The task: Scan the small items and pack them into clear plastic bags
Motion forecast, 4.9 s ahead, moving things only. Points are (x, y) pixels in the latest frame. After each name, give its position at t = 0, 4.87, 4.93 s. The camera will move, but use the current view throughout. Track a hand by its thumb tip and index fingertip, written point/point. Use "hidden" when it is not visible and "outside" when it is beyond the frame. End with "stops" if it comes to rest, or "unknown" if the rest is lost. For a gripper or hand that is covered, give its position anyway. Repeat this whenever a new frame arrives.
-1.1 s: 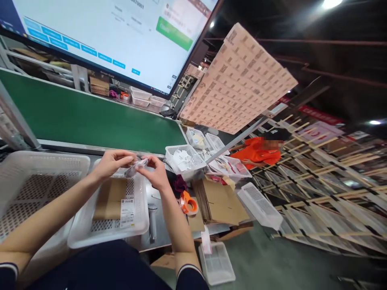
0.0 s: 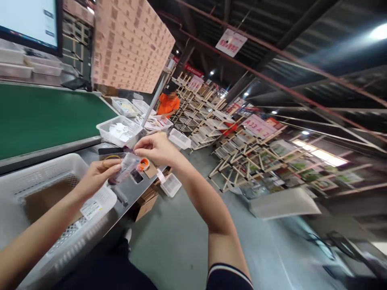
small white tube in clear bag: (126, 165) (222, 159) (216, 160)
left hand: (124, 167)/(127, 167) (179, 164)/(171, 158) (185, 161)/(177, 150)
right hand: (134, 153)/(135, 155) (229, 155)/(226, 155) (223, 155)/(220, 155)

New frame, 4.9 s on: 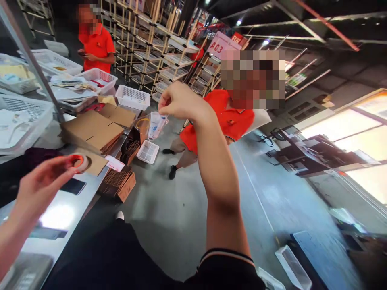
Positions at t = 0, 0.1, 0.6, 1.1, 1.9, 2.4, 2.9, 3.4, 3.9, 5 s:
small white tube in clear bag: (156, 125) (143, 131) outside outside outside outside outside outside outside outside
left hand: (77, 170)/(70, 159) (70, 167)/(59, 144) outside outside unknown
right hand: (165, 112)/(160, 113) (152, 118)/(147, 120) outside outside outside outside outside outside outside outside

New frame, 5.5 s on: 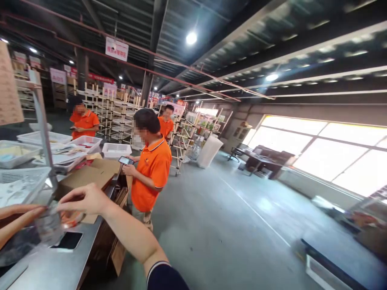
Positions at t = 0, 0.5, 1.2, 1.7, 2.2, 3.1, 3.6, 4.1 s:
small white tube in clear bag: (50, 226) (85, 229) (71, 251) (91, 239) (106, 230) (101, 236) (112, 228) (111, 228)
right hand: (46, 221)/(56, 208) (88, 217)/(88, 220) (78, 237)/(80, 238) unknown

